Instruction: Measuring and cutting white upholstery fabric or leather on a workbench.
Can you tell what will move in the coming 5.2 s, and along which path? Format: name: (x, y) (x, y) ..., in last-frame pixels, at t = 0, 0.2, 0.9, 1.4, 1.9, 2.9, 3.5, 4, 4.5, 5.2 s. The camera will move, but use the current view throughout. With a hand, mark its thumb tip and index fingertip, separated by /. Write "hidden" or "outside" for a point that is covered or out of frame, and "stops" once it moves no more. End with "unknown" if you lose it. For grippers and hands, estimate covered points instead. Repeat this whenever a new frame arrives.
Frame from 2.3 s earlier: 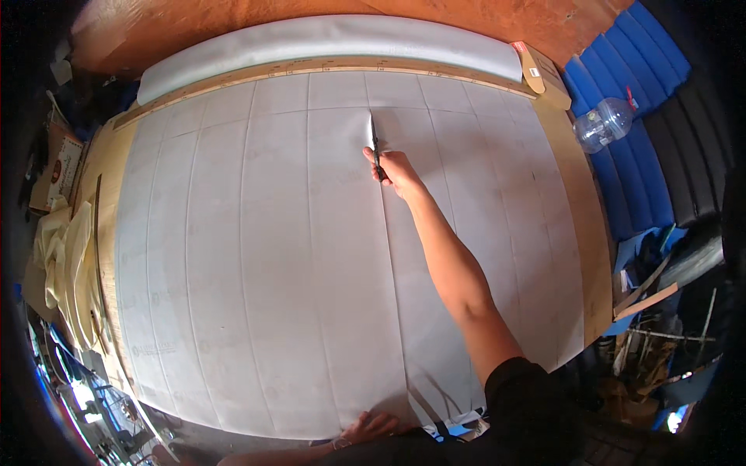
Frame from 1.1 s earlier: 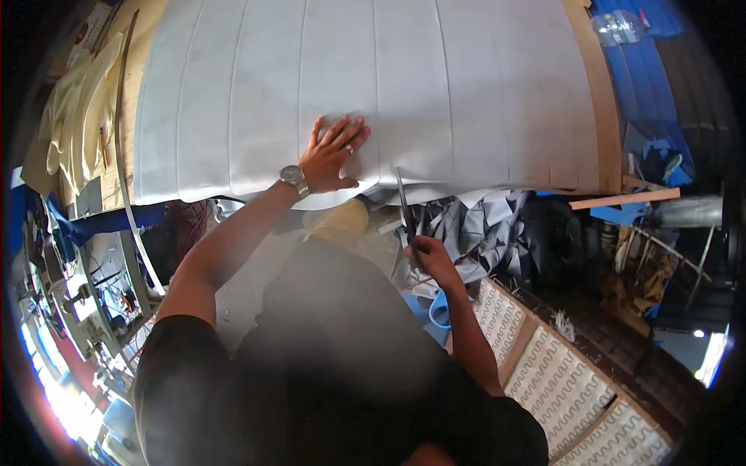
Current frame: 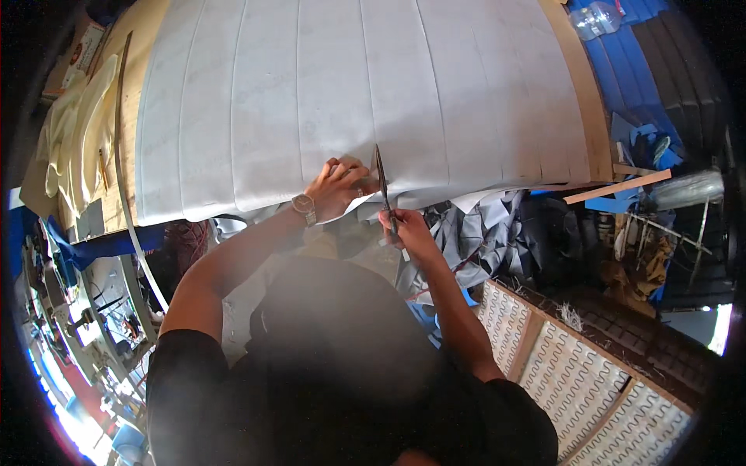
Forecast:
black-handled scissors: (385, 195) (382, 176) (371, 77) (361, 8) outside (362, 20) (329, 234) (311, 206) (304, 204) (300, 135)
left hand: (356, 195)/(377, 188) (349, 202)/(369, 192) (356, 213)/(380, 194) (359, 217)/(382, 203) (362, 222)/(380, 208) (368, 211)/(383, 198) (284, 203)/(293, 147) (285, 201)/(292, 144) (286, 200)/(305, 188) (285, 211)/(293, 203)
right hand: (379, 213)/(385, 227) (375, 193)/(383, 209) (363, 85)/(363, 95) (352, 13)/(360, 24) outside (351, 19)/(360, 31) (326, 263)/(339, 271) (303, 231)/(312, 244) (300, 225)/(309, 241) (293, 148)/(302, 165)

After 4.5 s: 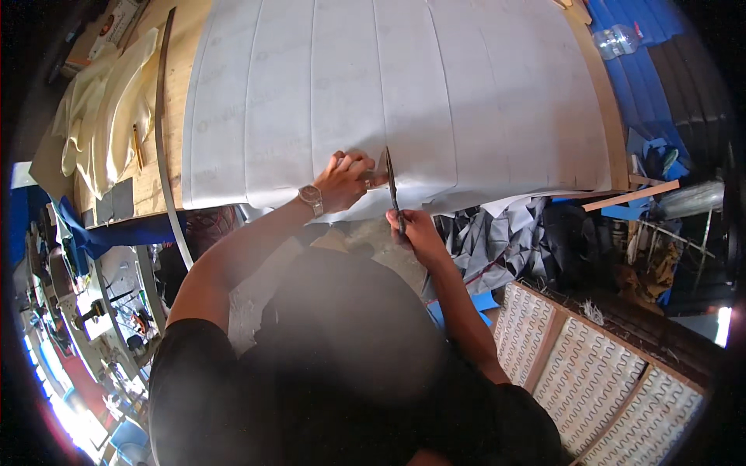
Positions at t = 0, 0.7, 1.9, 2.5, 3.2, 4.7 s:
black-handled scissors: (393, 193) (387, 127) outside outside (373, 4) (321, 213)
left hand: (363, 190)/(385, 180) (358, 201)/(366, 194) (360, 222)/(377, 210) (365, 226)/(384, 208) (368, 211)/(384, 200) unknown
right hand: (389, 213)/(393, 229) (381, 139)/(388, 156) outside/(368, 4) outside (364, 5)/(372, 18) (315, 237)/(324, 250)

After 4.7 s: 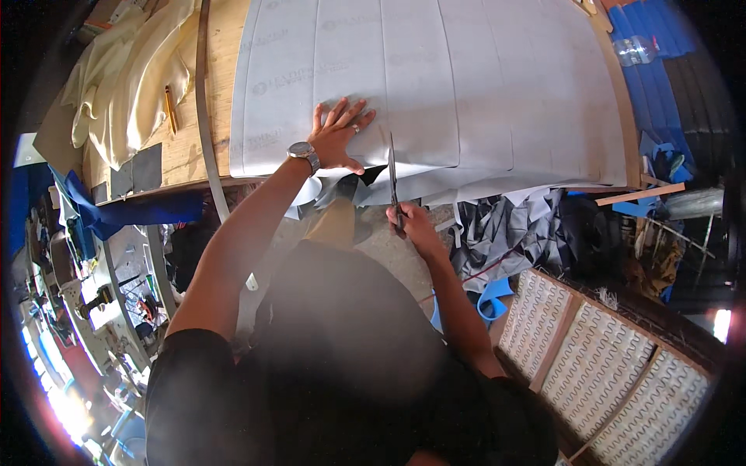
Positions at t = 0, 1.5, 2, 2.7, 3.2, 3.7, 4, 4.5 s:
black-handled scissors: (393, 186) (390, 117) (386, 46) outside outside outside (378, 19) (345, 191)
right hand: (387, 209)/(393, 224) (385, 131)/(384, 142) (377, 56)/(379, 64) outside outside outside (367, 29)/(377, 42) (341, 227)/(356, 236)

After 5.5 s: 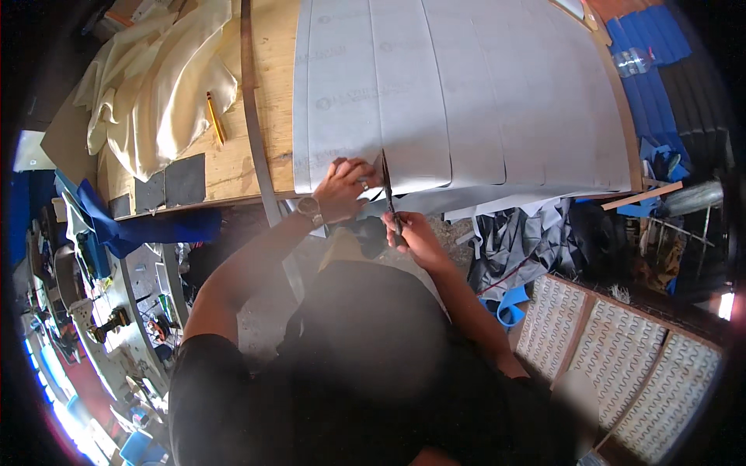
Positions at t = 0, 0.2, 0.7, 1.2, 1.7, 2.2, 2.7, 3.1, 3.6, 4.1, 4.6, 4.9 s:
black-handled scissors: (388, 196) (388, 194) (385, 158) (380, 99) (374, 37) outside outside outside (386, 93) (345, 210) (325, 222) (316, 224)
left hand: (364, 201)/(378, 180) (362, 201)/(381, 186) (359, 208)/(377, 194) (360, 209)/(390, 185) (362, 195)/(377, 189) (366, 215)/(375, 215) (372, 204)/(380, 208) (369, 204)/(377, 205) (316, 195)/(311, 153) (307, 194)/(306, 163) (305, 190)/(302, 179) (304, 190)/(301, 179)
right hand: (385, 214)/(388, 229) (384, 215)/(387, 231) (379, 173)/(382, 188) (373, 108)/(373, 117) (365, 40)/(368, 50) outside/(366, 7) outside outside (382, 107)/(390, 123) (348, 236)/(354, 249) (327, 249)/(334, 264) (318, 252)/(327, 269)

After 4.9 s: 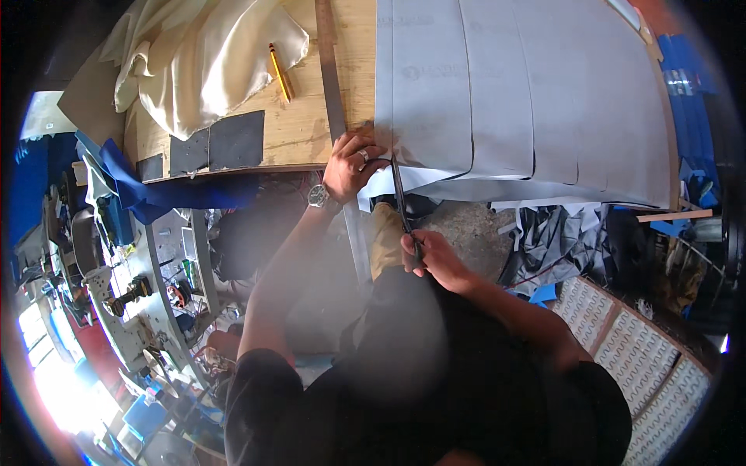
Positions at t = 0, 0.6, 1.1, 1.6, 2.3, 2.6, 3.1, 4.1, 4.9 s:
black-handled scissors: (401, 204) (393, 177) (393, 170) (394, 153) (394, 78) (393, 40) outside outside outside
left hand: (384, 164)/(383, 151) (382, 167)/(385, 155) (382, 169)/(385, 155) (377, 168)/(380, 156) (364, 170)/(364, 159) (361, 169)/(359, 160) (359, 174)/(353, 166) (352, 170)/(348, 166) (350, 172)/(345, 170)
right hand: (403, 236)/(408, 254) (384, 212)/(392, 225) (382, 195)/(389, 211) (385, 173)/(385, 185) (383, 86)/(386, 104) (385, 47)/(378, 54) outside/(389, 10) outside outside/(417, 7)

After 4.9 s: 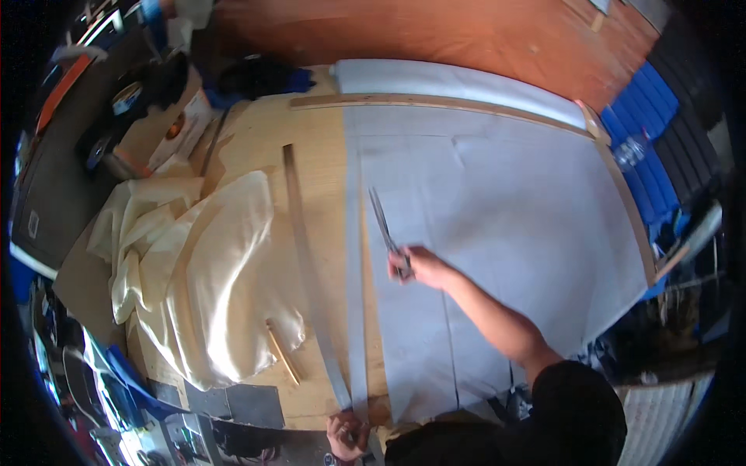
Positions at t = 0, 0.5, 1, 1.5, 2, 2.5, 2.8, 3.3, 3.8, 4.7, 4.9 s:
black-handled scissors: (388, 236) (615, 256) (608, 250) (610, 293) (615, 249) (622, 274) (627, 263) (619, 275) (612, 256) (590, 221) (571, 191)
white upholstery fabric sheet: (513, 239) (513, 239) (546, 238) (541, 243) (519, 241) (525, 255) (541, 257) (531, 265) (503, 276) stops
long metal ruler: (307, 291) (307, 291) (307, 291) (307, 291) (307, 291) (307, 291) (307, 291) (307, 291) (307, 291) (283, 373) (257, 402)
left hand: (360, 427)/(356, 427) (474, 318)/(478, 306) (508, 318)/(503, 298) (478, 371)/(471, 354) (483, 316)/(471, 297) (507, 367)/(497, 352) (505, 347)/(496, 334) (508, 352)/(498, 337) (445, 361)/(425, 355) (331, 428)/(323, 431) (291, 441)/(282, 444)
right hand: (394, 253)/(396, 266) (598, 272)/(601, 274) (602, 269)/(609, 263) (607, 310)/(614, 301) (610, 264)/(618, 256) (617, 289)/(626, 280) (621, 280)/(628, 275) (614, 289)/(621, 281) (607, 276)/(613, 267) (589, 239)/(595, 231) (571, 210)/(576, 202)

